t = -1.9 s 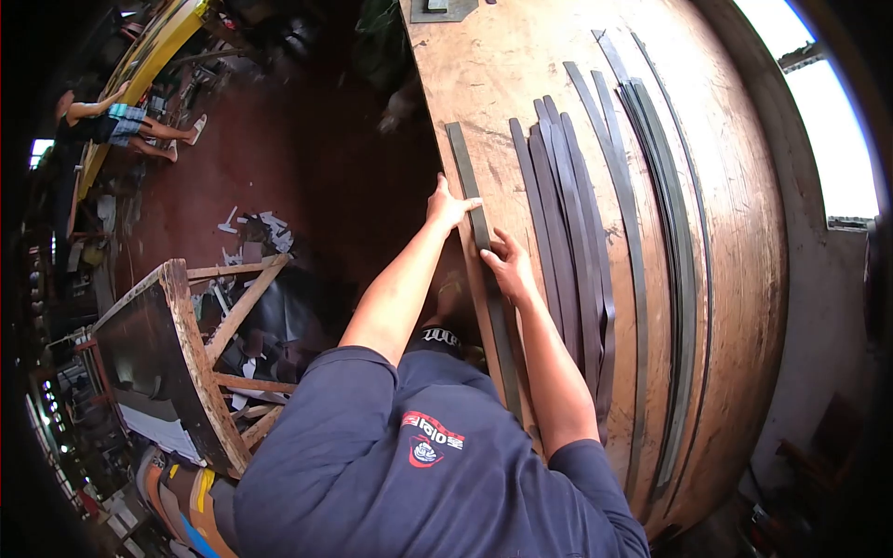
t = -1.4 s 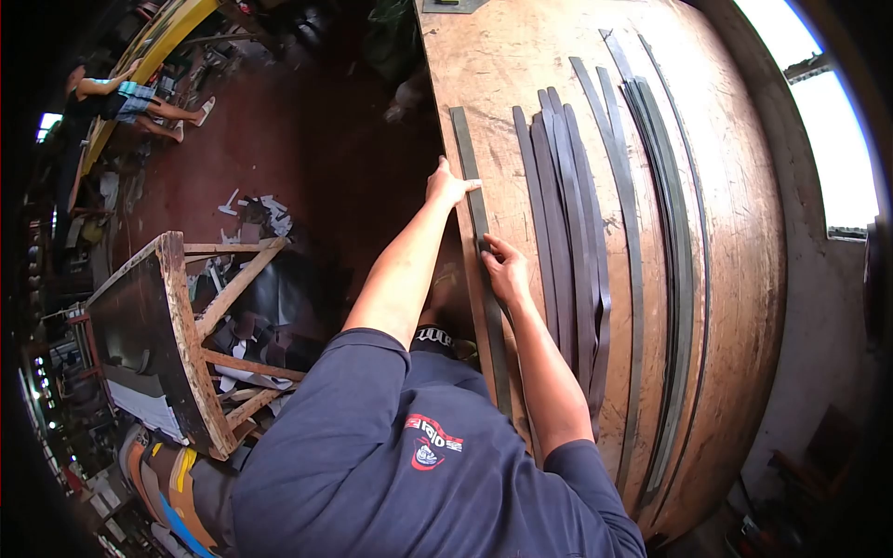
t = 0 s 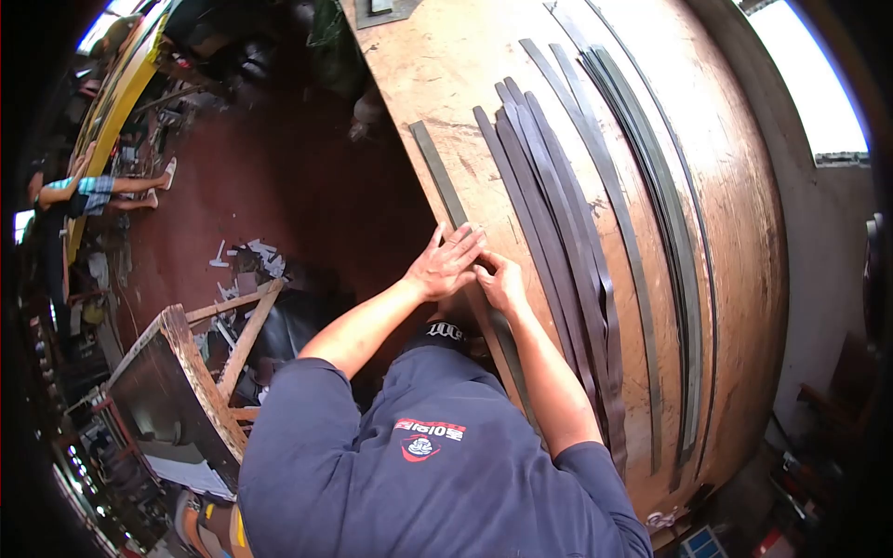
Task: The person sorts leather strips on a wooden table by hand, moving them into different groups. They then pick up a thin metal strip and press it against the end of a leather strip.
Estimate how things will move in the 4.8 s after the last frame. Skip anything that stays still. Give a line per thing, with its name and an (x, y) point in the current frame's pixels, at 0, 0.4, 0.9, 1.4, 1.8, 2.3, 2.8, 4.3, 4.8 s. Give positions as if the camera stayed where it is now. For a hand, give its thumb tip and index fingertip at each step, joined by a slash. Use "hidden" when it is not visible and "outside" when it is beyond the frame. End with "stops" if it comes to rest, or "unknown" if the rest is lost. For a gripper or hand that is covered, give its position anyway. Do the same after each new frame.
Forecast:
dark green leather strip: (474, 259) (470, 249) (486, 289) (485, 282) (485, 282) (485, 282) (487, 288) (500, 318) (500, 319)
left hand: (470, 269)/(473, 232) (455, 201)/(438, 165) (461, 202)/(439, 175) (462, 201)/(440, 175) (461, 202)/(438, 175) (462, 202)/(439, 174) (487, 277)/(488, 238) (483, 240)/(453, 214) unknown
right hand: (476, 265)/(478, 249) (475, 268)/(478, 251) (496, 314)/(501, 282) (498, 308)/(494, 292) (496, 308)/(493, 291) (497, 308)/(494, 291) (496, 308)/(493, 292) (510, 350)/(509, 332) (511, 349)/(508, 332)

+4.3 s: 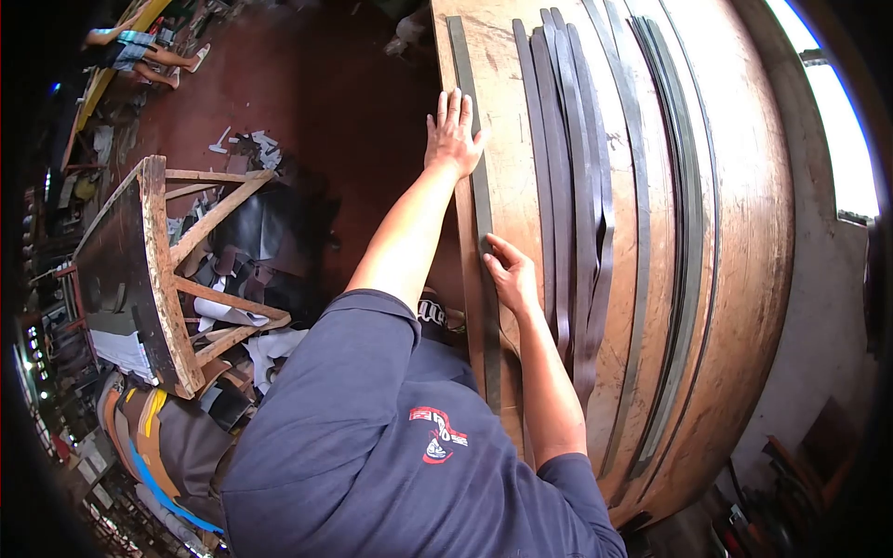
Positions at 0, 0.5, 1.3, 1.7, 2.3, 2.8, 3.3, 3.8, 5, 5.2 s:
dark green leather strip: (483, 216) (483, 218) (483, 218) (483, 217) (481, 204) (484, 230) (485, 237) (485, 241) (485, 239) (485, 254)
right hand: (485, 256)/(489, 237) (486, 255)/(488, 236) (486, 253)/(488, 236) (486, 254)/(489, 237) (484, 244)/(488, 230) (483, 261)/(498, 231) (487, 273)/(490, 256) stops

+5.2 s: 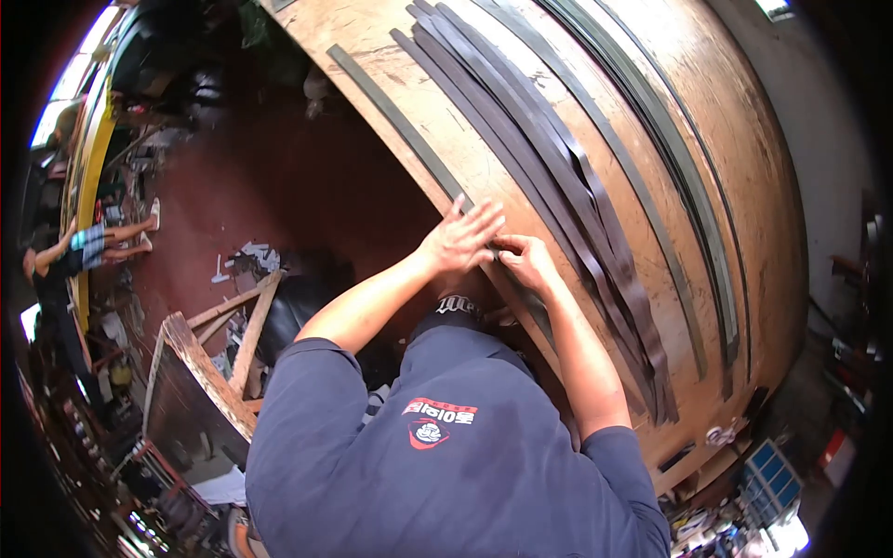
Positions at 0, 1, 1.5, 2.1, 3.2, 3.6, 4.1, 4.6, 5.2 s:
dark green leather strip: (488, 243) (492, 245) (493, 243) (502, 255) (504, 258) (503, 255) (500, 250) (512, 264) (519, 275)
dark brown leather strip: hidden (555, 322) (570, 344) (570, 344) hidden hidden (615, 381) (616, 382) (620, 388)
left hand: (484, 250)/(492, 210) (470, 198)/(437, 169) (469, 196)/(437, 169) (468, 196)/(437, 168) (468, 196)/(436, 168) (479, 212)/(459, 180) (439, 212)/(454, 175) (493, 257)/(508, 249) (492, 254)/(506, 249)
right hand: (502, 253)/(497, 240) (500, 264)/(494, 246) (498, 268)/(494, 243) (515, 277)/(508, 263) (515, 276)/(509, 262) (516, 277)/(511, 263) (517, 278)/(513, 262) (522, 287)/(522, 262) (543, 311)/(544, 296)

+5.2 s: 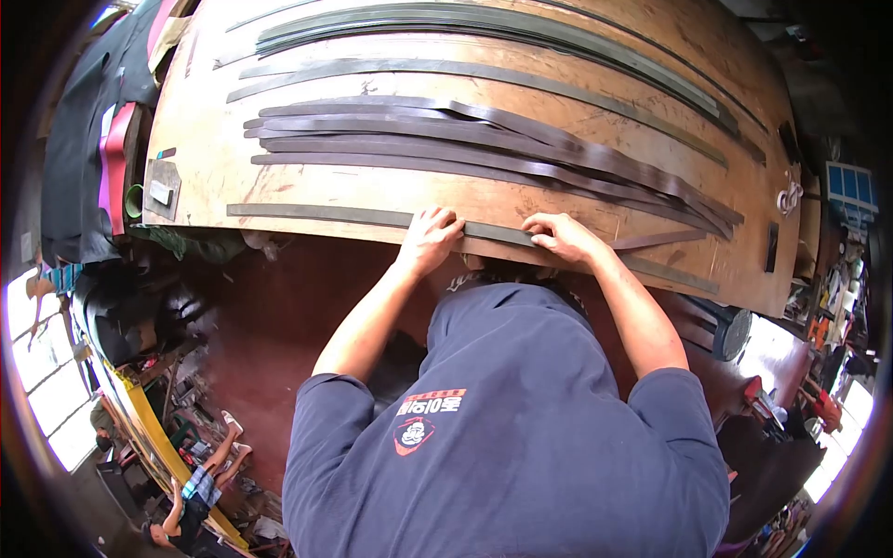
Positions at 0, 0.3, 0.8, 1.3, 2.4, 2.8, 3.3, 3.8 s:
dark green leather strip: (491, 232) (499, 233) (503, 234) (504, 234) (514, 236) (523, 239) (513, 238) (523, 242)
dark brown leather strip: (656, 240) (657, 239) (656, 239) (658, 238) (657, 239) (660, 242) (688, 242) (645, 251)
left hand: (457, 237)/(462, 224) (473, 238)/(477, 223) (481, 242)/(482, 229) (480, 244)/(485, 230) (498, 245)/(503, 232) (510, 260)/(512, 232) (488, 231)/(443, 229) (493, 231)/(446, 232)
right hand: (535, 240)/(526, 228) (536, 239)/(527, 231) (535, 238)/(527, 231) (536, 237)/(528, 232) (535, 238)/(528, 231) (533, 237)/(527, 231) (531, 236)/(524, 230) (563, 253)/(535, 234)

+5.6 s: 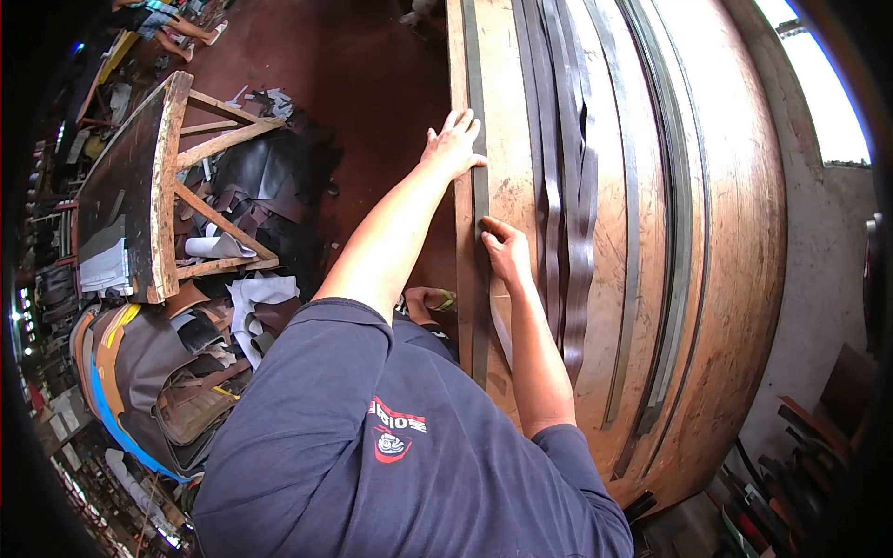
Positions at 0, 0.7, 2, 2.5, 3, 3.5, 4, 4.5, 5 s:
dark green leather strip: (480, 195) (480, 190) (481, 176) (481, 181) (481, 182) (480, 182) (481, 172) (482, 192) (482, 222)
right hand: (484, 233)/(483, 219) (485, 233)/(484, 219) (478, 232)/(491, 204) (480, 239)/(483, 223) (481, 239)/(482, 224) (481, 236)/(484, 224) (480, 237)/(484, 224) (478, 239)/(484, 222) (482, 293)/(493, 264)

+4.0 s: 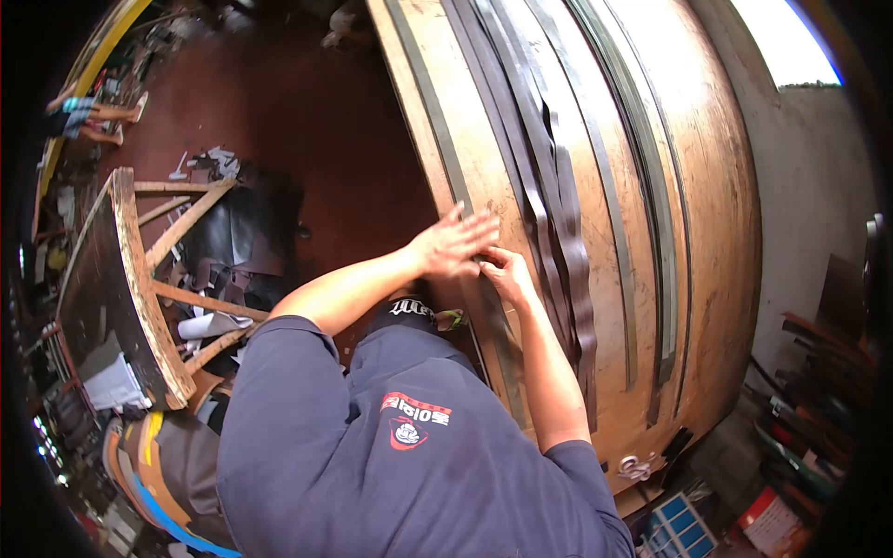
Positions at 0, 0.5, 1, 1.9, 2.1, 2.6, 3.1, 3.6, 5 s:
dark green leather strip: (462, 199) (469, 220) (477, 248) (475, 249) (477, 250) (477, 251) (477, 249) (474, 239) (486, 283)
left hand: (474, 274)/(494, 234) (476, 182)/(455, 142) (471, 190)/(457, 161) unknown
right hand: (478, 264)/(478, 249) (478, 267)/(477, 248) (494, 314)/(496, 284) (489, 311)/(487, 293) (489, 311)/(487, 293) (489, 310)/(487, 292) (487, 311)/(487, 293) (489, 312)/(489, 295) (500, 350)/(498, 331)

